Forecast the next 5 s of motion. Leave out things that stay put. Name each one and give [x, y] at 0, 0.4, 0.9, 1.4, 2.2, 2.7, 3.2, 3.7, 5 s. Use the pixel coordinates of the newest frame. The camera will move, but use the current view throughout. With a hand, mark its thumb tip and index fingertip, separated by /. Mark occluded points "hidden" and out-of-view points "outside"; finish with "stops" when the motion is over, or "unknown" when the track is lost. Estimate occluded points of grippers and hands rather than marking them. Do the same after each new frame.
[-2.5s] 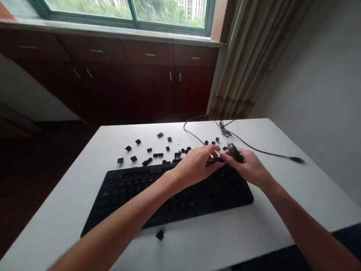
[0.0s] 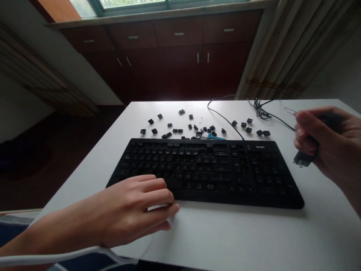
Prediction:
dark keycap puller tool: [316, 140] [321, 136] [305, 132] [304, 138] [298, 159] [312, 141] [324, 144] [343, 125] [309, 112]
left hand: [166, 215]/[173, 217] [194, 181]/[208, 179] [219, 117]/[214, 119] [221, 112]/[216, 114] [318, 179]/[280, 180] [287, 155]/[292, 140] [285, 157]/[284, 145] [280, 176]/[273, 144] [281, 206]/[278, 167]
right hand: [299, 116]/[302, 120] [299, 118]/[297, 118] [281, 135]/[277, 133] [281, 141]/[277, 136] [275, 172]/[294, 160] [314, 124]/[272, 141] [296, 136]/[286, 138] [340, 111]/[323, 135] [285, 106]/[301, 127]

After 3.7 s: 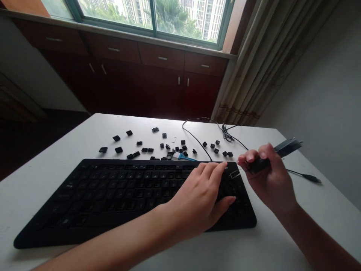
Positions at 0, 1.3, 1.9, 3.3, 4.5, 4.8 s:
dark keycap puller tool: [272, 155] [253, 143] [254, 142] [248, 143] [242, 143] [240, 143]
left hand: [237, 199]/[232, 168] [239, 230]/[237, 189] stops
right hand: [269, 145]/[262, 162] [238, 136]/[251, 154] [240, 136]/[251, 154] [233, 140]/[240, 155] [227, 143]/[238, 156] [224, 146]/[235, 157]

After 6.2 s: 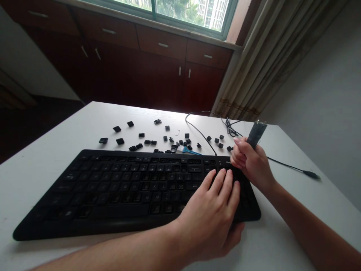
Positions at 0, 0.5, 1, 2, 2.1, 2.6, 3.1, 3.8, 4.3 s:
dark keycap puller tool: [253, 139] [262, 140] [264, 141] [242, 136] [241, 137] [247, 136] [251, 137] [263, 142] [267, 146]
right hand: [234, 139]/[244, 153] [242, 139]/[253, 154] [244, 138]/[255, 154] [226, 138]/[237, 148] [227, 138]/[238, 148] [231, 139]/[241, 152] [235, 138]/[244, 149] [240, 139]/[250, 151] [245, 140]/[251, 155]

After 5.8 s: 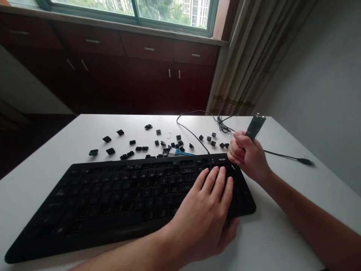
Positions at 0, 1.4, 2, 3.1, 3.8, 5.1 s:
dark keycap puller tool: [251, 133] [234, 133] [241, 134] [246, 134] [248, 136] [249, 135]
right hand: [232, 133]/[243, 146] [220, 135]/[232, 144] [224, 134]/[234, 144] [229, 136]/[240, 147] [234, 134]/[236, 150] [234, 132]/[240, 148]

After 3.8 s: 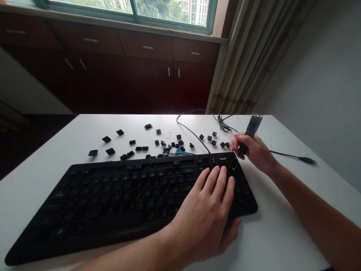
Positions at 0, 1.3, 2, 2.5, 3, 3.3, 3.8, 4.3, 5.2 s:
dark keycap puller tool: [249, 135] [251, 135] [254, 138] [251, 134] [252, 134] [260, 130] stops
right hand: [235, 133]/[237, 150] [235, 132]/[241, 147] [231, 132]/[244, 152] [230, 131]/[242, 149] [231, 131]/[243, 148] [237, 127]/[251, 145] [242, 126]/[255, 145] stops

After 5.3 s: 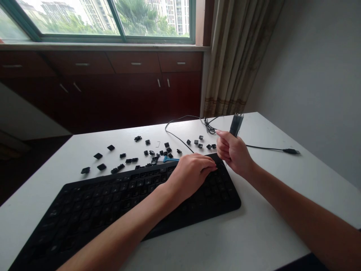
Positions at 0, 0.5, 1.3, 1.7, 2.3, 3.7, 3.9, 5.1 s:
dark keycap puller tool: [234, 130] [231, 130] [217, 147] [217, 147] [215, 160] [228, 174] [228, 175] [227, 177]
left hand: [215, 167]/[221, 169] [208, 163]/[211, 160] [196, 154]/[198, 150] [198, 155]/[201, 152] [202, 155]/[202, 155] unknown
right hand: [216, 131]/[230, 145] [214, 131]/[227, 145] [203, 160]/[200, 152] [202, 161]/[203, 152] [208, 163]/[200, 154] [221, 170]/[216, 170] [220, 170]/[215, 170] [224, 169]/[212, 167]

